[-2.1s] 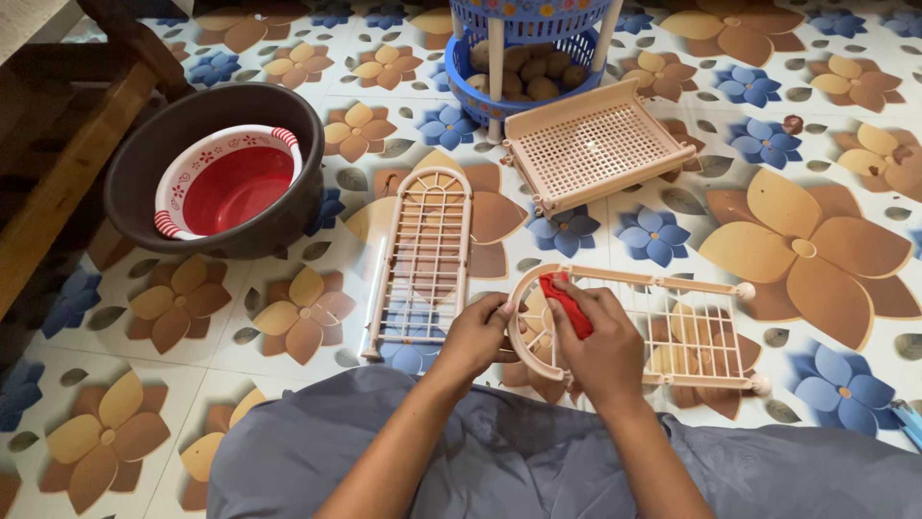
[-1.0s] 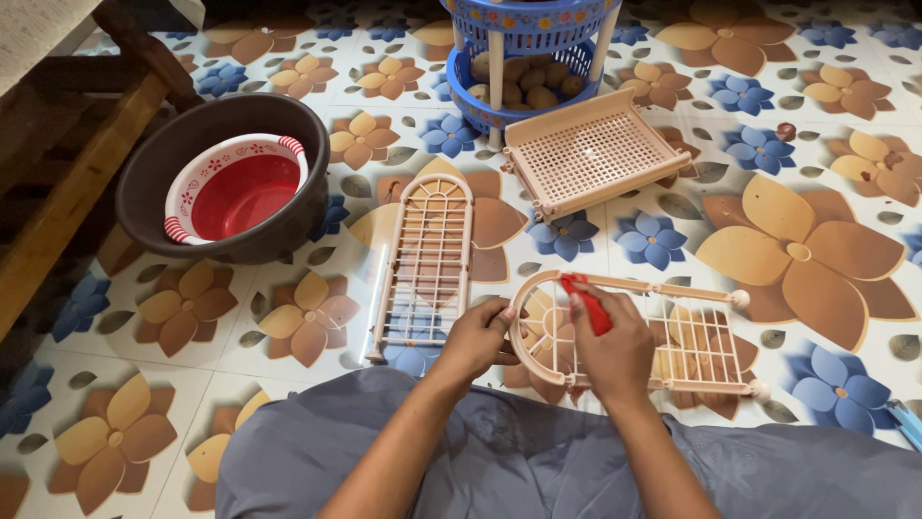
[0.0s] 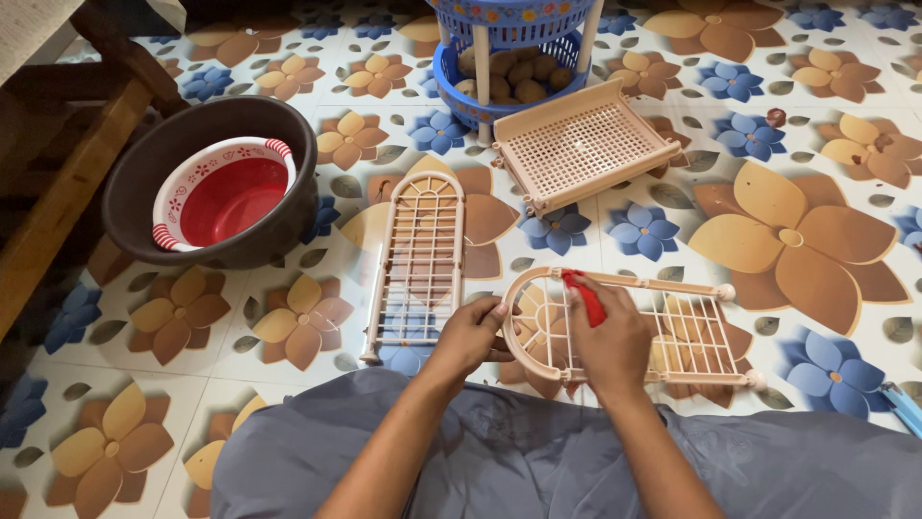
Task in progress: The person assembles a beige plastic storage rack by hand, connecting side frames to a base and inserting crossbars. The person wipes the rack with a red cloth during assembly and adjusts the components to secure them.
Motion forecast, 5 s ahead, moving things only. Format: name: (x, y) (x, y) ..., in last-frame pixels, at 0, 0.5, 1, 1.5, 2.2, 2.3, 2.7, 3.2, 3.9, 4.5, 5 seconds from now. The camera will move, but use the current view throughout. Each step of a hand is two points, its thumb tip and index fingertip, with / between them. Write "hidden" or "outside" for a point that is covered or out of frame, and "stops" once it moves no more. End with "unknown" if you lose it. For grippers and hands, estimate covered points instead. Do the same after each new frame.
red cloth: (585, 297) (524, 313) (559, 309) (571, 306) (538, 313) (524, 317) (533, 299) (604, 291) (543, 296) (631, 299) (593, 291)
beige arched rack side frame: (631, 329) (616, 314) (613, 310) (595, 304) (607, 315) (610, 320) (601, 314) (588, 313) (610, 330) (569, 312) (565, 313)
left hand: (502, 306)/(518, 316) (488, 299)/(506, 305) (486, 296)/(503, 300) (474, 290)/(490, 298) (482, 298)/(496, 303) (482, 299)/(499, 303) (474, 293)/(488, 299) (467, 291)/(482, 295) (482, 296)/(496, 305) (450, 287)/(464, 297) (444, 284)/(451, 293)
right hand: (575, 297)/(580, 277) (511, 319)/(516, 299) (547, 305)/(551, 292) (569, 306)/(574, 294) (518, 323)/(525, 297) (506, 327)/(509, 298) (530, 322)/(520, 296) (608, 296)/(615, 280) (537, 313)/(535, 286) (626, 301)/(636, 283) (591, 296)/(593, 277)

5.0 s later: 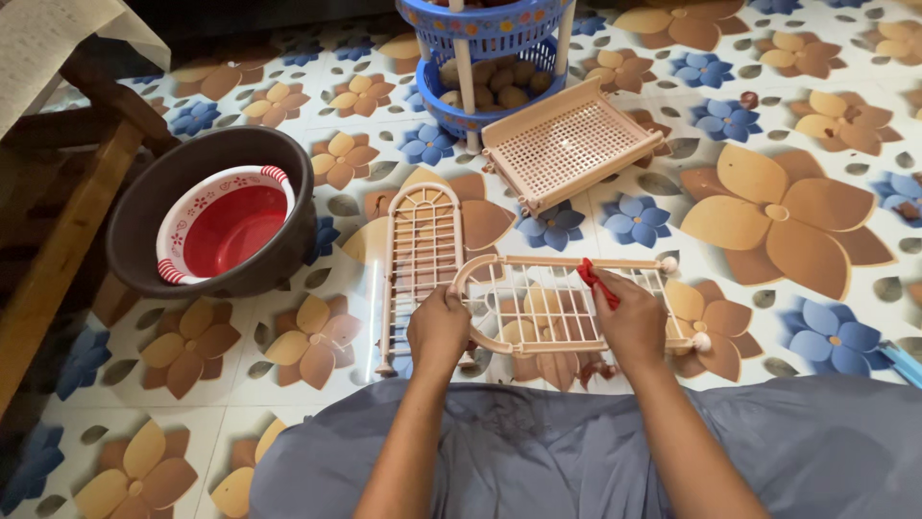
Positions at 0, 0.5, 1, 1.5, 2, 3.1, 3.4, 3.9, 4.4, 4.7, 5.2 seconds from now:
red cloth: (596, 281) (653, 268) (609, 270) (581, 284) (643, 295) (519, 307) (539, 301) (611, 303) (546, 306) (528, 306) (615, 305)
right hand: (595, 286)/(595, 268) (657, 277)/(663, 261) (604, 275)/(605, 258) (580, 295)/(576, 277) (645, 296)/(647, 279) (514, 326)/(514, 297) (546, 321)/(533, 293) (607, 304)/(612, 287) (543, 319)/(533, 293) (536, 328)/(517, 298) (624, 312)/(620, 290)

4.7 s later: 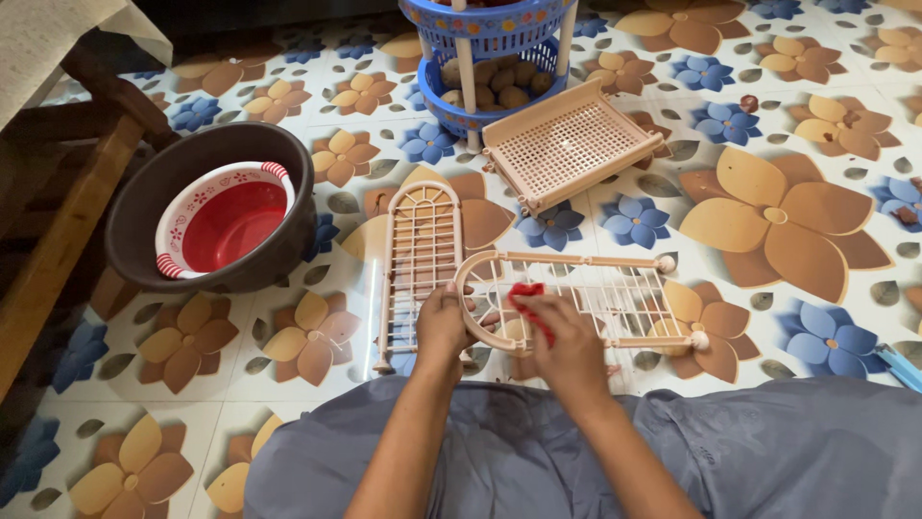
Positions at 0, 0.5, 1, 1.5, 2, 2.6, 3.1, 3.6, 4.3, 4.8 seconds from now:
red cloth: (530, 304) (616, 304) (612, 304) (601, 293) (558, 296) (465, 296) (480, 284) (552, 300) (775, 288) (838, 314)
beige arched rack side frame: (572, 303) (557, 299) (511, 281) (499, 257) (516, 229) (430, 257) (441, 260) stops
left hand: (450, 288)/(465, 289) (435, 283)/(451, 287) (389, 265)/(415, 275) (372, 253)/(400, 252) (433, 257)/(463, 263) (408, 288)/(379, 303) (458, 314)/(432, 306) (453, 287)/(444, 280) (629, 286)/(622, 281) (826, 270)/(815, 267)
right hand: (537, 326)/(519, 296) (625, 311)/(621, 290) (603, 306)/(607, 292) (584, 309)/(592, 292) (561, 280)/(552, 273) (464, 279)/(464, 274) (472, 293)/(475, 263) (552, 314)/(539, 289) (800, 275)/(807, 252) (860, 290)/(882, 275)

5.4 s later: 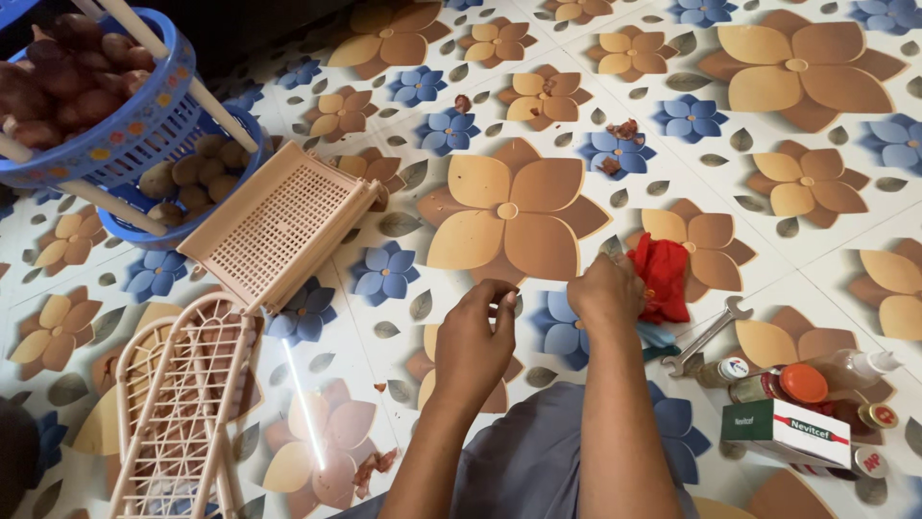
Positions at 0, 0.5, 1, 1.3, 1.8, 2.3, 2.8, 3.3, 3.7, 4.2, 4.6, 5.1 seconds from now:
beige arched rack side frame: (184, 418) (184, 418) (184, 418) (184, 418) (195, 422) (209, 414) (137, 373) (220, 329) (167, 368) (105, 369) (94, 377) (58, 370)
beige arched rack side frame: (169, 428) (169, 428) (169, 428) (169, 428) (169, 428) (169, 428) (109, 480) (166, 451) (110, 475) stops
left hand: (512, 296)/(511, 295) (373, 372)/(369, 363) (297, 407)/(291, 402) (225, 446)/(220, 435) (159, 468)/(121, 458) (155, 455)/(120, 458) (10, 446)/(2, 409) (46, 453)/(33, 424) outside outside (6, 494)/outside (10, 443)/outside
right hand: (585, 278)/(599, 251) (502, 264)/(505, 248) (347, 357)/(343, 328) (352, 359)/(346, 333) (330, 389)/(324, 368) (210, 455)/(238, 407) (125, 474)/(151, 409) (190, 439)/(203, 394) (114, 502)/(127, 456) (129, 464)/(126, 420) (113, 480)/(112, 431) (164, 375)/(173, 360)

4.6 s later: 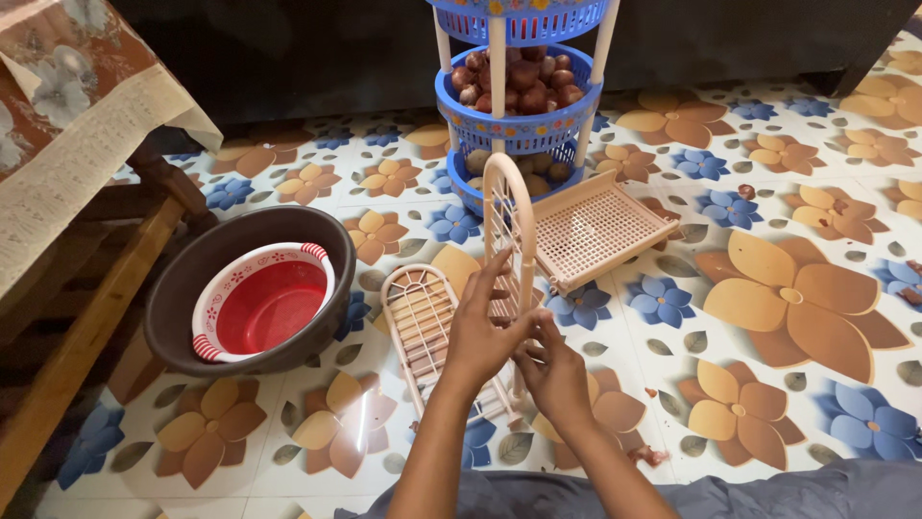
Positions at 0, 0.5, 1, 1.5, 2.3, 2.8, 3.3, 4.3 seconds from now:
beige arched rack side frame: (509, 274) (489, 252) (471, 247) (516, 300) (588, 339) (609, 319) (683, 349) (688, 403)
beige perforated rack tray: (595, 231) (595, 231) (589, 238) (730, 285) (679, 315) (603, 308) (613, 324) (628, 323)
left hand: (546, 317)/(509, 246) (510, 288)/(494, 251) (479, 281)/(458, 253) (511, 330)/(502, 321) (606, 381)/(559, 323) (632, 378)/(579, 302) (704, 360)/(650, 287) (761, 371)/(700, 309)
right hand: (514, 350)/(528, 315) (563, 295)/(559, 288) (587, 279)/(582, 269) (690, 311)/(678, 287) (656, 385)/(637, 352) (655, 378)/(640, 350) (689, 348)/(673, 325) (746, 344)/(717, 329)

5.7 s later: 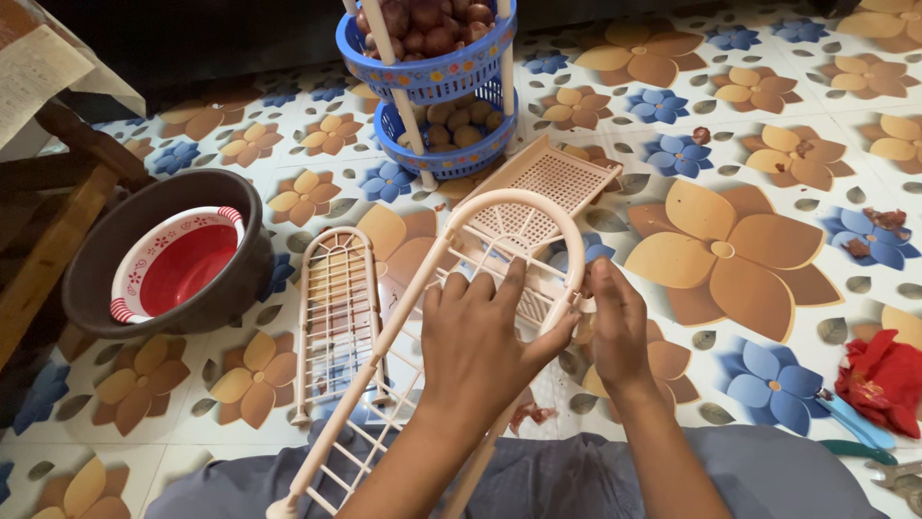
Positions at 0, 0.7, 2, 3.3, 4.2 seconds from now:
beige arched rack side frame: (439, 360) (459, 355) (451, 356) (429, 385) (495, 363)
beige perforated rack tray: (511, 288) (516, 284) (512, 280) (509, 284) (565, 292)
left hand: (574, 323)/(516, 261) (584, 323)/(528, 259) (571, 315)/(517, 257) (560, 337)/(511, 284) (546, 264)/(522, 232)
right hand: (605, 269)/(576, 283) (616, 266)/(574, 274) (611, 264)/(574, 277) (554, 282)/(578, 290) (617, 252)/(644, 263)

